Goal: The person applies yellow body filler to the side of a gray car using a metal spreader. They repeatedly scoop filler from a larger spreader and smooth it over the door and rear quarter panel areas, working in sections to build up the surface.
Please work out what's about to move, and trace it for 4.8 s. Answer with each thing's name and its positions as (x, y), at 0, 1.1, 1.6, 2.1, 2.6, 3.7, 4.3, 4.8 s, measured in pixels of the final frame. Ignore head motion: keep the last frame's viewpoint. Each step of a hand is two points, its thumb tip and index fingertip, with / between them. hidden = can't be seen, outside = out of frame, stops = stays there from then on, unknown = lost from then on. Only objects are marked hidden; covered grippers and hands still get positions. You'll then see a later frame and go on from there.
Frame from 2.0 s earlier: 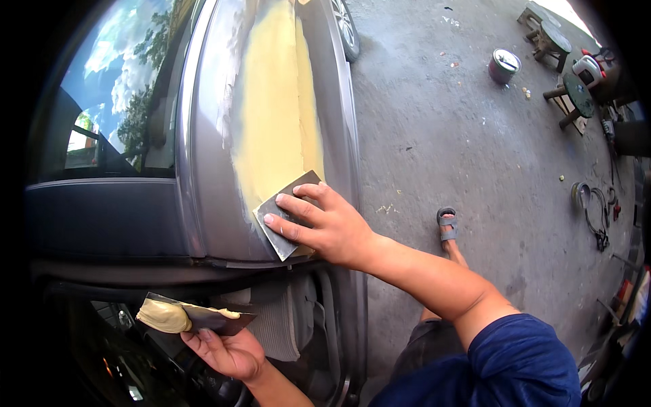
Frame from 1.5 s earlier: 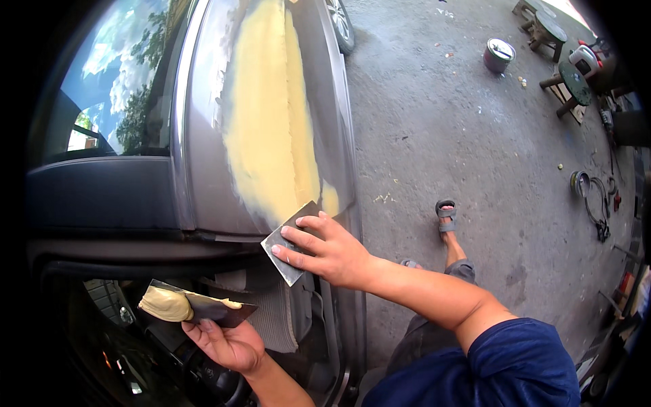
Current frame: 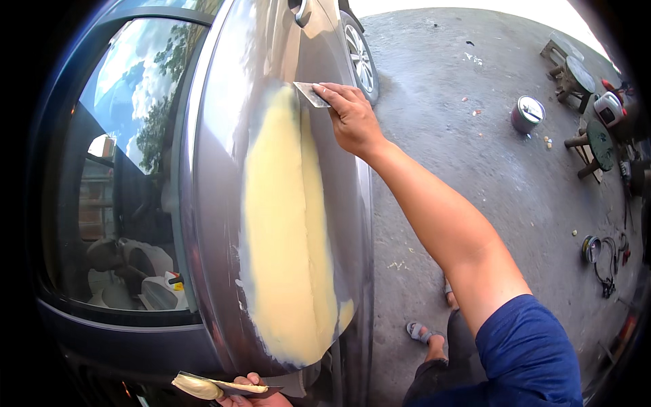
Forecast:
small metal spreader: (313, 95) (304, 243) (316, 312) (356, 387) outside hidden hidden (591, 366)
large metal spreader with yellow filler: (224, 387) (251, 401) (255, 404) outside outside hidden hidden outside
left hand: (232, 398)/(211, 381) outside/(246, 399) outside/(251, 398) outside/(266, 405) outside unknown
right hand: (330, 103)/(316, 88) (314, 253)/(296, 243) (327, 323)/(309, 317) (359, 393)/(344, 389) outside unknown

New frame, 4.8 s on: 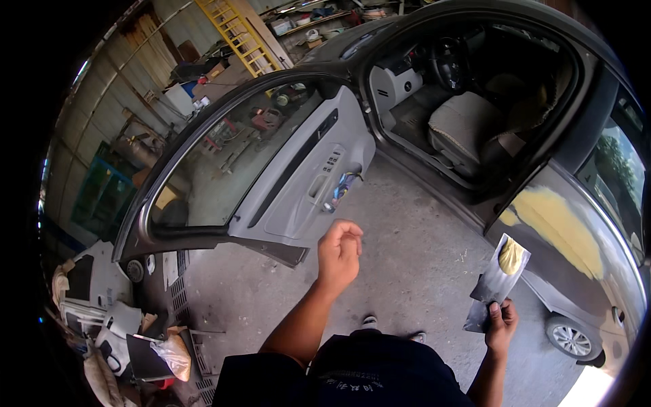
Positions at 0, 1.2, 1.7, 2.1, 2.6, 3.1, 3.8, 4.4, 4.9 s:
small metal spreader: (480, 313) (516, 367) (515, 390) (509, 361) (492, 356) (514, 342) (485, 311) (459, 294) (461, 285)
large metal spreader with yellow filler: (501, 270) (554, 339) (549, 366) (546, 334) (529, 338) (544, 326) (512, 298) (470, 279) (459, 262)
gray front car door: (270, 173) (388, 161) (450, 151) (453, 134) (458, 138) (465, 126) (476, 133) stops
left hand: (346, 232)/(354, 229) (427, 336)/(394, 210) (478, 240)/(474, 211) (410, 225)/(410, 214) (457, 217)/(462, 191) (472, 199)/(478, 175) (478, 199)/(483, 178) (451, 269)/(453, 266) (451, 266)/(453, 263)
right hand: (494, 304)/(492, 306) (529, 364)/(528, 363) (527, 389)/(526, 387) (524, 358)/(520, 361) (507, 357)/(506, 358) (526, 343)/(523, 344) (496, 310)/(494, 312) (463, 293)/(463, 295) (462, 285)/(465, 285)

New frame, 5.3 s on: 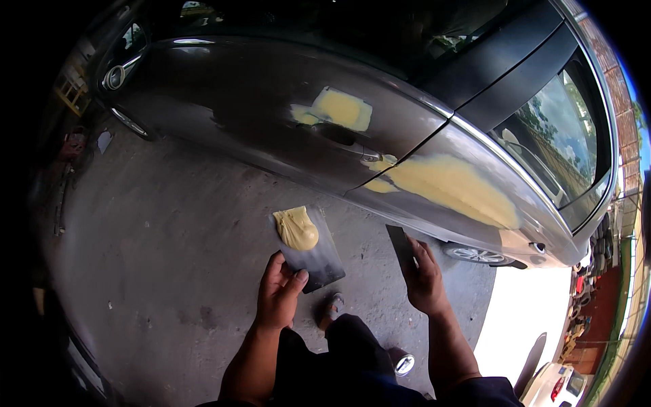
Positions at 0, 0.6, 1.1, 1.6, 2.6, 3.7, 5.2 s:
small metal spreader: (403, 252) (412, 222) (463, 189) (415, 237) (415, 240) (505, 194) (484, 234)
large metal spreader with yellow filler: (307, 247) (375, 229) (324, 245) (366, 246) (354, 265) (348, 197) (327, 220)
gray front car door: (300, 81) (300, 81) (300, 81) (300, 81) (300, 81) (300, 81) (320, 107)
left hand: (304, 277)/(298, 249) (383, 262)/(367, 234) (320, 266)/(314, 247) (382, 269)/(359, 243) (375, 293)/(351, 269) (324, 181)/(328, 162) (314, 187)/(324, 169)
right hand: (408, 265)/(407, 235) (415, 253)/(407, 233) (473, 211)/(462, 195) (441, 264)/(425, 250) (444, 264)/(430, 259) (506, 210)/(502, 193) (487, 257)/(485, 237)

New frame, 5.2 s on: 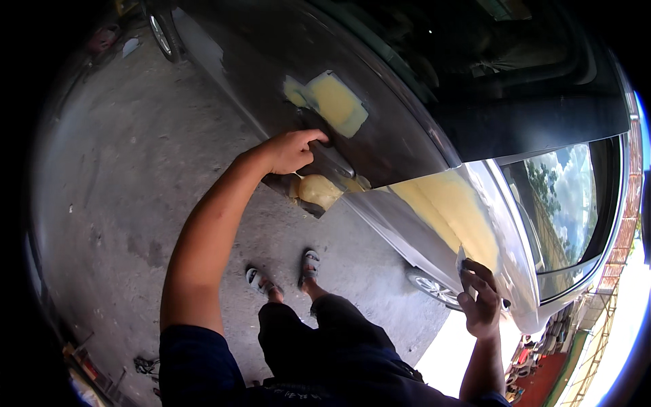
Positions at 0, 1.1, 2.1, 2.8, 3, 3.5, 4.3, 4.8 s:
small metal spreader: (464, 269) (370, 320) (338, 299) (383, 191) (379, 190) (377, 189) (373, 188) (371, 190)
large metal spreader with yellow filler: (305, 192) (309, 296) (236, 356) (270, 315) stops
left hand: (306, 153)/(323, 139) (299, 328)/(290, 299) (259, 379)/(236, 370) (285, 332)/(277, 328) stops
right hand: (458, 294)/(464, 272) (385, 347)/(379, 329) (366, 312)/(351, 312) (410, 202)/(384, 199) (404, 198)/(380, 195) (401, 197)/(379, 194) (395, 196)/(375, 192) (393, 197)/(374, 194)

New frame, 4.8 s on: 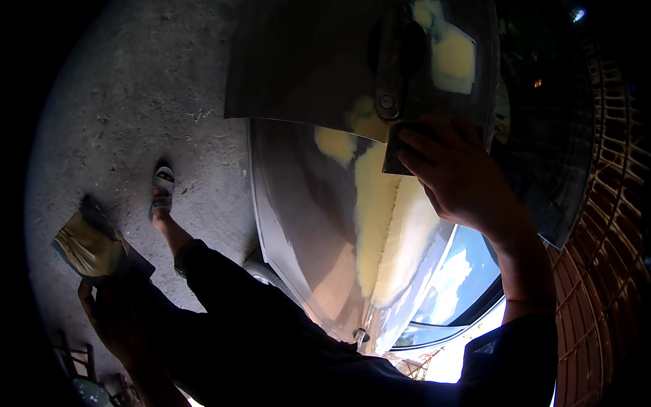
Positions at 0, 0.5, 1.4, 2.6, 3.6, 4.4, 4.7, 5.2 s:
small metal spreader: (408, 150) (412, 153) (405, 154) (402, 157) (390, 215) (358, 217) (348, 180) (361, 142)
large metal spreader with yellow filler: (101, 247) (102, 246) (103, 248) (172, 235) (200, 242) (141, 166) (193, 63) (131, 77)
left hand: (118, 297)/(103, 278) (117, 292)/(103, 276) (114, 293)/(105, 276) (171, 289)/(160, 247) (198, 298)/(190, 250) (103, 243)/(108, 158) (153, 110)/(180, 39) (96, 88)/(140, 48)
right hand: (427, 174)/(412, 156) (432, 176)/(418, 158) (421, 181)/(409, 160) (419, 190)/(409, 169) (396, 268)/(401, 230) (355, 248)/(361, 223) (331, 206)/(345, 188) (334, 139)/(363, 147)

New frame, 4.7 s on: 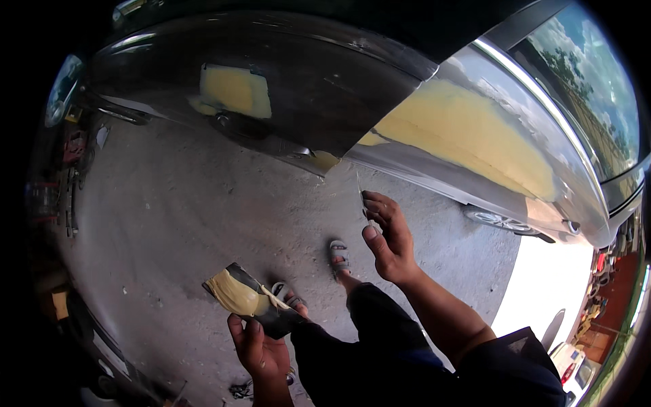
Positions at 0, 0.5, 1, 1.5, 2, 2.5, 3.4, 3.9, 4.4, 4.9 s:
small metal spreader: (363, 198) (337, 172) (292, 288) (350, 207) (358, 176) (273, 280) outside outside outside outside
large metal spreader with yellow filler: (249, 300) (250, 291) (258, 264) (242, 274) (237, 281) (240, 278) outside outside outside outside
left hand: (255, 324)/(241, 298) (247, 309)/(240, 286) (254, 284)/(250, 261) (238, 295)/(231, 270) (233, 299)/(228, 276) (234, 298)/(229, 276) outside outside outside outside
right hand: (367, 231)/(368, 205) (324, 198)/(341, 175) (306, 306)/(297, 285) (336, 219)/(354, 210) (341, 180)/(354, 179) (288, 307)/(279, 285) outside outside outside/(487, 404) outside/(494, 405)

